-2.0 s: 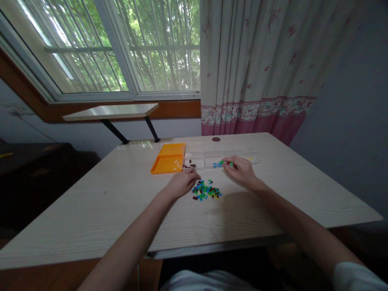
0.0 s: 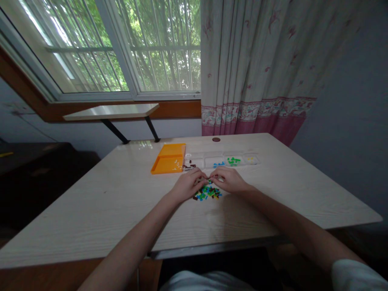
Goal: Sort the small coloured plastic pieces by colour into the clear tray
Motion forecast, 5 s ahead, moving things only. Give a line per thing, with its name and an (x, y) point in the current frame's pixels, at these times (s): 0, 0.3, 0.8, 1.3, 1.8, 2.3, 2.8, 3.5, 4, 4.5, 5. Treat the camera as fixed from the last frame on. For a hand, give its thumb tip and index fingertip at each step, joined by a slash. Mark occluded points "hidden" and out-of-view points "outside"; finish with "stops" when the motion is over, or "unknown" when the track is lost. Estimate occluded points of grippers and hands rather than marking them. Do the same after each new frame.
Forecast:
small dark brown plastic piece: (208, 179) (207, 177) (200, 165) (199, 164) (188, 162) hidden hidden hidden hidden hidden hidden
small green plastic piece: hidden hidden hidden hidden hidden hidden (209, 182) (207, 178) (217, 166) (217, 165) (224, 160)
left hand: (206, 181)/(207, 180) (205, 178)/(206, 179) (196, 168)/(197, 167) (195, 167)/(195, 166) (186, 164)/(186, 164) (202, 179)/(203, 176) (207, 185)/(207, 183) (204, 180)/(206, 177) (196, 178)/(199, 177) (196, 181)/(202, 179) (198, 182)/(202, 181)
right hand: (212, 179)/(211, 179) (212, 179)/(211, 178) (208, 188)/(206, 186) (208, 187)/(206, 187) (210, 184)/(208, 184) (210, 180)/(209, 182) (210, 178)/(210, 181) (209, 180)/(209, 178) (220, 169)/(218, 168) (221, 168)/(218, 167) (229, 162)/(226, 161)

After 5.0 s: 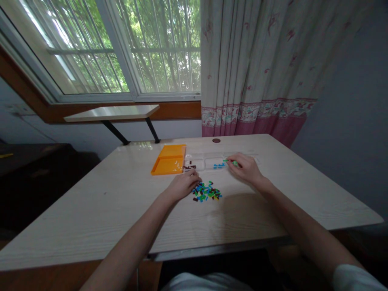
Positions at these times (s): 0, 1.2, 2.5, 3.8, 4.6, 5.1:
small blue plastic piece: hidden (207, 179) (223, 161) hidden hidden hidden
small blue plastic piece: hidden hidden hidden (208, 177) (222, 161) (221, 161)
left hand: (198, 183)/(202, 182) (204, 180)/(205, 180) (207, 191)/(210, 188) (204, 177)/(206, 178) (197, 179)/(195, 182) (198, 181)/(198, 183)
right hand: (229, 163)/(226, 162) (210, 183)/(209, 181) (225, 162)/(223, 162) (209, 181)/(209, 179) (225, 164)/(222, 162) (224, 164)/(221, 163)

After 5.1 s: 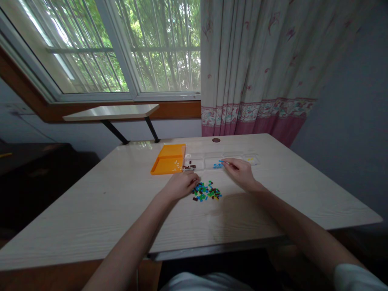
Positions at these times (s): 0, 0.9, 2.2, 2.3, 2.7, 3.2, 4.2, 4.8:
small yellow plastic piece: hidden hidden hidden hidden (207, 181) (208, 181) (245, 158) hidden
left hand: (198, 181)/(197, 182) (199, 182)/(199, 183) (206, 185)/(206, 184) (207, 185)/(206, 184) (206, 184)/(206, 183) (206, 182)/(206, 182) (201, 181)/(200, 182) (206, 210)/(209, 177)
right hand: (224, 164)/(221, 162) (218, 188)/(222, 185) (208, 183)/(207, 182) (208, 183)/(207, 182) (208, 183)/(208, 181) (209, 181)/(209, 180) (246, 158)/(246, 158) (232, 179)/(232, 176)

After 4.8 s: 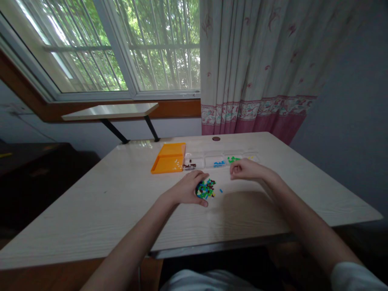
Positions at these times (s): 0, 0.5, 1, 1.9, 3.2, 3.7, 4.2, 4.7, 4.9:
small blue plastic piece: (221, 191) (218, 187) (216, 184) (213, 179) (217, 165) (219, 164) (221, 162) (223, 157) (223, 162)
left hand: (206, 208)/(210, 176) (214, 204)/(215, 180) (215, 203)/(215, 184) (212, 186)/(212, 178) (197, 181)/(204, 181) (198, 180)/(204, 179) (198, 178)/(201, 178) stops
right hand: (232, 177)/(232, 175) (217, 194)/(216, 189) (219, 189)/(218, 189) (214, 181)/(214, 181) (220, 169)/(219, 168) (221, 167)/(221, 166) (223, 164)/(222, 163) (226, 159)/(225, 158) (226, 159)/(225, 159)

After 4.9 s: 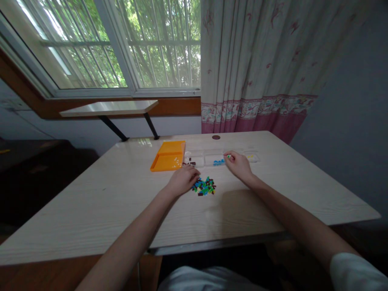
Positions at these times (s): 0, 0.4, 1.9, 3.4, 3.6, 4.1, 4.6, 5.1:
small green plastic piece: hidden hidden (208, 173) (233, 157) hidden hidden hidden hidden
left hand: (198, 177)/(199, 175) (198, 177)/(199, 176) (206, 179)/(201, 177) (202, 193)/(197, 193) (204, 188)/(201, 188) (204, 182)/(202, 182) (204, 181)/(204, 180) (203, 177)/(203, 176)
right hand: (226, 157)/(224, 157) (216, 170)/(214, 170) (211, 176)/(209, 174) (235, 156)/(234, 154) (223, 166)/(222, 167) (209, 180)/(208, 182) (209, 180)/(208, 181) (211, 178)/(209, 175)

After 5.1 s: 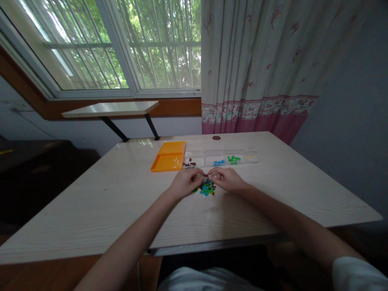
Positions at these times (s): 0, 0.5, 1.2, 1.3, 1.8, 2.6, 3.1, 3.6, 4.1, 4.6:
small dark brown plastic piece: (206, 175) (200, 167) (185, 159) (185, 159) hidden hidden hidden hidden hidden hidden
small green plastic piece: hidden hidden hidden hidden hidden (208, 177) (207, 176) (208, 177) (215, 166) (215, 166)
left hand: (203, 178)/(203, 176) (198, 171)/(198, 167) (185, 161)/(183, 161) (185, 161)/(182, 161) (200, 175)/(200, 176) (205, 180)/(206, 177) (205, 178)/(205, 177) (206, 179)/(206, 177) (195, 180)/(201, 181) (196, 181)/(204, 181)
right hand: (211, 178)/(209, 176) (214, 179)/(209, 179) (216, 177)/(213, 177) (215, 178)/(214, 178) (215, 179)/(211, 178) (209, 177)/(209, 178) (210, 178)/(209, 177) (211, 178)/(209, 177) (218, 169)/(216, 169) (218, 169)/(216, 169)

